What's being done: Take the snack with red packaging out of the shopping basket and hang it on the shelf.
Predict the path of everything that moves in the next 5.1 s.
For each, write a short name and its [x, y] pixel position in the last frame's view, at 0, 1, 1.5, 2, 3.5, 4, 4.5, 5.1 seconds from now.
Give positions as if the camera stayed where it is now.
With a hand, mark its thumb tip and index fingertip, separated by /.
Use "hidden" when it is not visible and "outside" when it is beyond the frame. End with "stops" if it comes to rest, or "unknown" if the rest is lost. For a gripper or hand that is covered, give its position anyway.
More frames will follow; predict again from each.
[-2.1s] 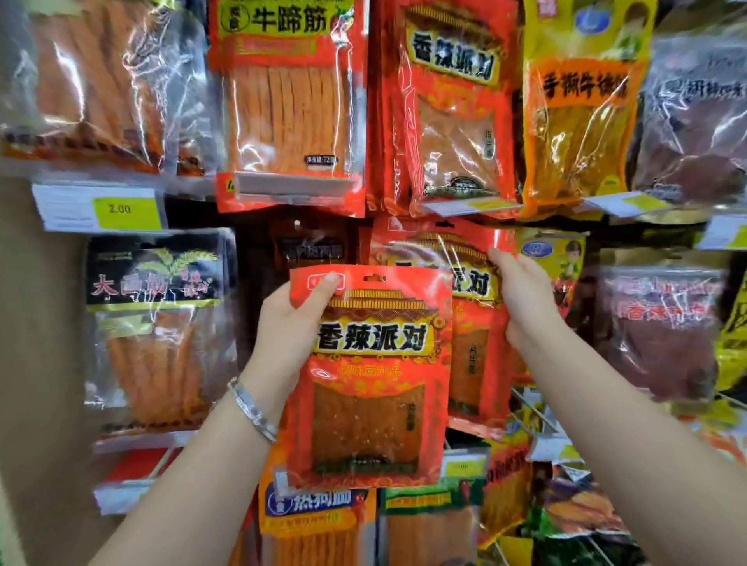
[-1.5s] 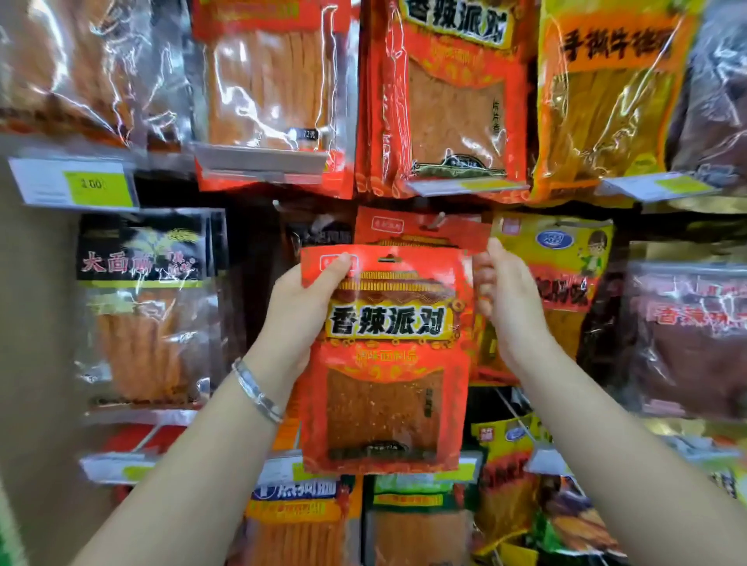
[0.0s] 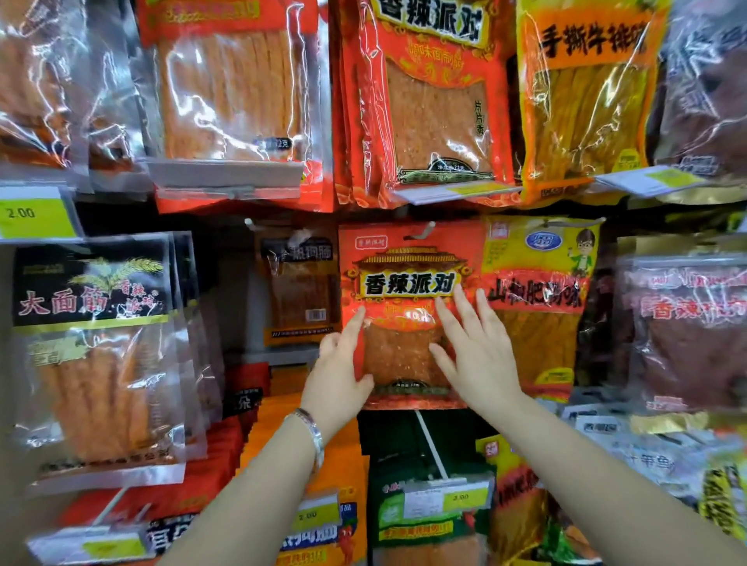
red snack packet: [409, 313] [394, 421] stops
left hand: [369, 373]/[361, 302] outside unknown
right hand: [433, 344]/[440, 299] outside unknown

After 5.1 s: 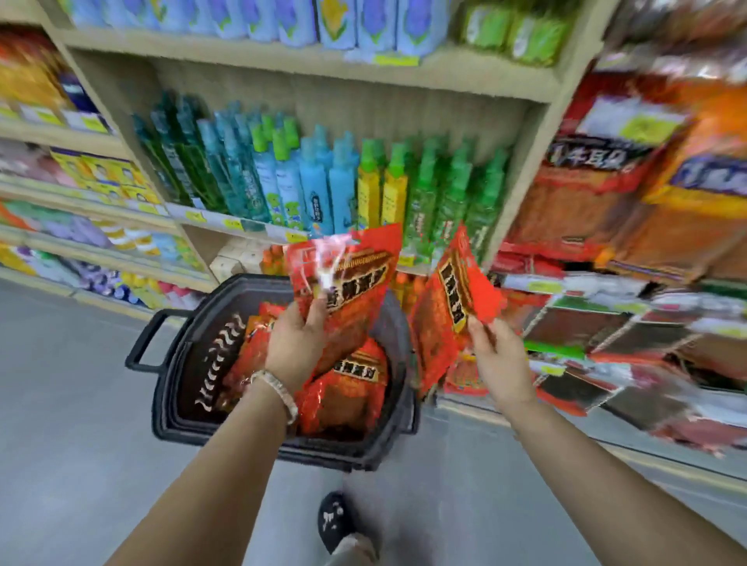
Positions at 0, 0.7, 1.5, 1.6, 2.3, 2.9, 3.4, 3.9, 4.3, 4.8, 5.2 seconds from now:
red snack packet: [344, 298] outside outside outside outside outside outside outside outside hidden hidden
red snack packet: [449, 306] outside outside outside outside hidden hidden hidden hidden hidden hidden
left hand: [320, 293]/[324, 307] outside outside outside outside outside outside outside outside outside outside
right hand: [470, 321]/[478, 347] outside outside outside outside outside outside outside outside outside/[700, 561] outside

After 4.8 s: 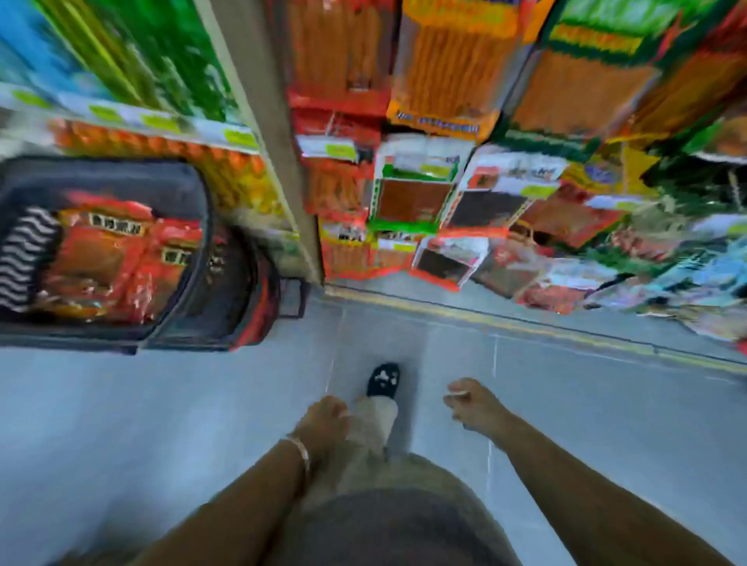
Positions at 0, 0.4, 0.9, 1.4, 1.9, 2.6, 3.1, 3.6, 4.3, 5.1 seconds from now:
red snack packet: [163, 271] [163, 271] [163, 271] [173, 263] [193, 274] [67, 245] [75, 256] outside [76, 203] outside
red snack packet: hidden hidden hidden hidden hidden [159, 256] [179, 269] [101, 233] [238, 260] outside
left hand: [348, 418]/[346, 417] [241, 478]/[251, 473] [42, 353]/[58, 347] [68, 273]/[70, 269] [90, 279]/[91, 273] [41, 249]/[50, 257] [54, 264]/[61, 271] outside/[4, 229] [41, 137]/[79, 134] unknown
right hand: [437, 399]/[447, 394] [375, 476]/[377, 474] [174, 298]/[171, 301] [171, 267]/[194, 273] [175, 272]/[218, 276] [162, 253]/[185, 248] [190, 267]/[220, 270] [144, 222]/[139, 233] [316, 227]/[302, 232] unknown

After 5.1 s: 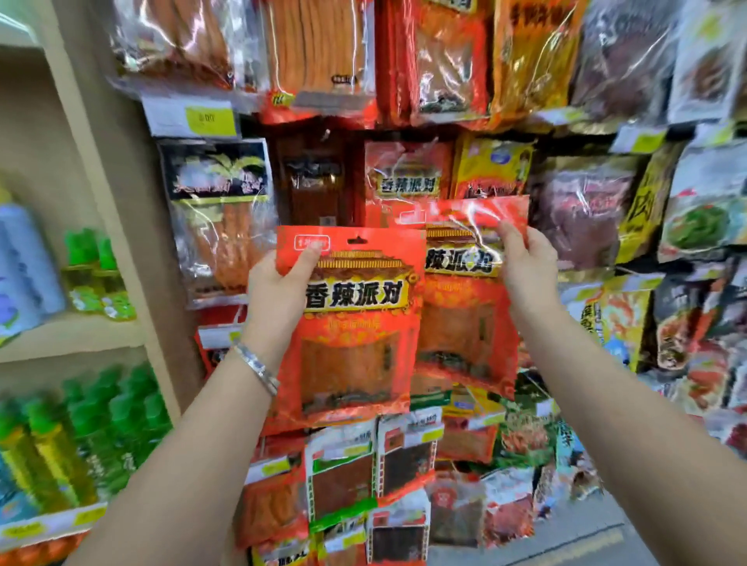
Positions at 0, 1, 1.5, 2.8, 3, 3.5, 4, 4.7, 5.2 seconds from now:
red snack packet: [348, 327] [392, 236] [450, 240] [410, 209] stops
red snack packet: [467, 292] [448, 215] [435, 153] hidden hidden hidden hidden hidden hidden
left hand: [318, 239]/[321, 254] [368, 171]/[373, 178] [408, 180]/[384, 146] [386, 234]/[385, 188] [383, 236]/[376, 194] [373, 345]/[381, 335] outside outside outside
right hand: [504, 223]/[494, 251] [459, 170]/[468, 174] [479, 164]/[473, 174] [417, 230]/[428, 190] [418, 231]/[423, 188] [408, 336]/[413, 331] outside outside outside

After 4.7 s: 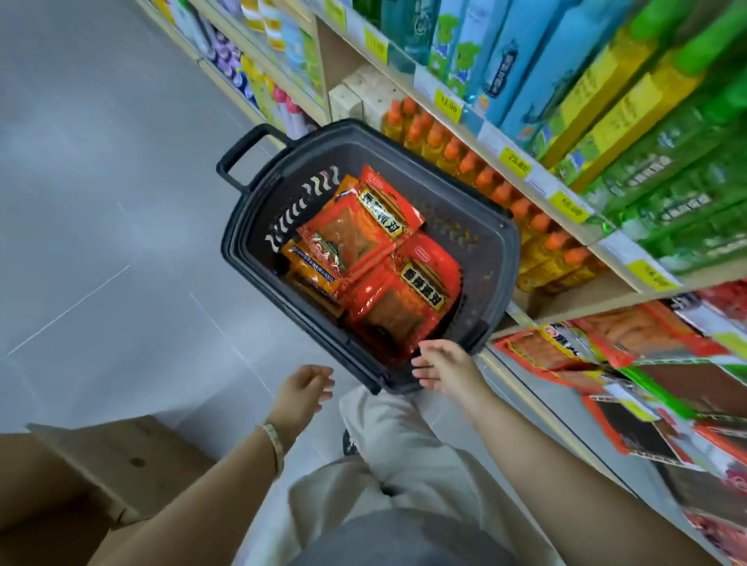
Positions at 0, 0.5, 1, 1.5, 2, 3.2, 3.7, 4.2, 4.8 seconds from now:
red snack packet: [406, 298] [406, 298] [415, 300] [373, 257] [316, 224] [635, 321] hidden hidden hidden
red snack packet: [356, 228] [356, 228] [356, 228] [356, 228] [380, 234] [700, 484] hidden hidden hidden
left hand: [321, 376]/[333, 373] [350, 267]/[355, 266] [348, 276]/[353, 274] [364, 236]/[355, 240] [306, 208]/[308, 212] [621, 265]/[600, 289] unknown
right hand: [422, 347]/[418, 346] [413, 289]/[422, 303] [415, 298]/[432, 332] [389, 252]/[396, 260] [402, 238]/[418, 241] outside unknown

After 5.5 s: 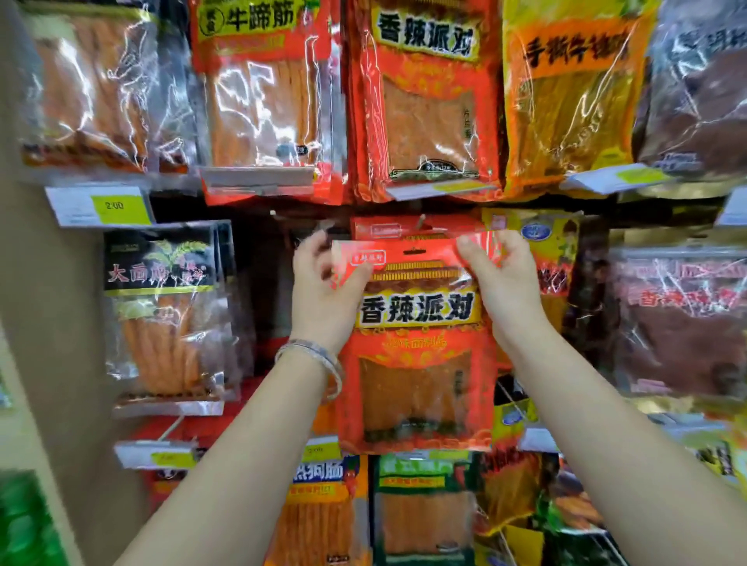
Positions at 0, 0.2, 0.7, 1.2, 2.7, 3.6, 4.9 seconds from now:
red snack packet: [414, 344] [436, 309] [436, 314] [411, 302] hidden hidden hidden
left hand: [367, 260]/[337, 229] [370, 253]/[366, 185] [402, 270]/[385, 197] [378, 346]/[370, 289] unknown
right hand: [458, 237]/[468, 247] [469, 210]/[489, 222] [461, 217]/[484, 217] [430, 332]/[435, 287] outside outside outside

